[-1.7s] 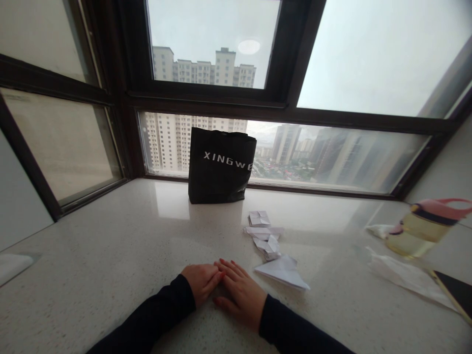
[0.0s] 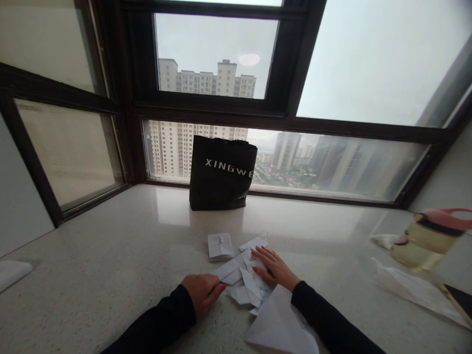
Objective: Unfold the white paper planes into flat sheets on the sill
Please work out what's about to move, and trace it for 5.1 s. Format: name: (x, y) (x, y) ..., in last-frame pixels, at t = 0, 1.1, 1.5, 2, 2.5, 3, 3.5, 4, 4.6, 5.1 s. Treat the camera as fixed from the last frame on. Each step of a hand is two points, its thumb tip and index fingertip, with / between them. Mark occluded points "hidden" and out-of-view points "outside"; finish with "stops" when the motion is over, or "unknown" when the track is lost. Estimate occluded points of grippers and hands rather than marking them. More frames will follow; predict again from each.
pile of white paper planes: (253, 282) (253, 283) (253, 283) (252, 283) (253, 284) (248, 275) (234, 258) (234, 259) (235, 267) (230, 280)
left hand: (226, 286)/(214, 298) (225, 287)/(215, 297) (225, 287)/(215, 298) (224, 287)/(215, 298) (224, 287)/(214, 298) (222, 266)/(225, 253) (213, 256)/(220, 248) (200, 246)/(207, 237) (216, 253)/(226, 240) (207, 259)/(209, 242)
right hand: (255, 271)/(251, 254) (256, 270)/(252, 253) (256, 271)/(252, 254) (256, 271)/(252, 254) (256, 268)/(252, 253) (283, 352)/(259, 270) (241, 267)/(243, 244) (257, 249)/(261, 232) (247, 254)/(242, 239) (277, 321)/(269, 257)

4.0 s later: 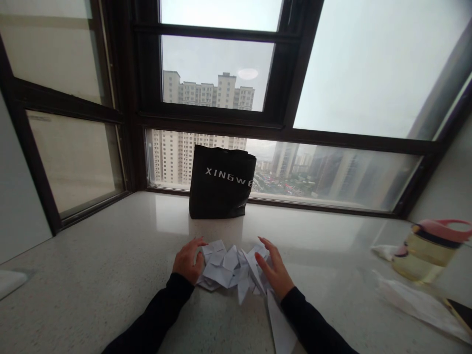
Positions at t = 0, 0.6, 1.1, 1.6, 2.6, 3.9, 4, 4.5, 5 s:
pile of white paper planes: (233, 269) (233, 278) (229, 292) (225, 277) (144, 268) (143, 273) stops
left hand: (199, 256)/(206, 246) (215, 263)/(225, 250) (206, 270)/(208, 252) (206, 280)/(220, 252) (185, 272)/(184, 255) (233, 303)/(234, 280) stops
right hand: (256, 259)/(260, 241) (246, 265)/(241, 249) (277, 337)/(269, 268) (239, 288)/(240, 253) (252, 272)/(249, 256) (242, 287)/(236, 269) stops

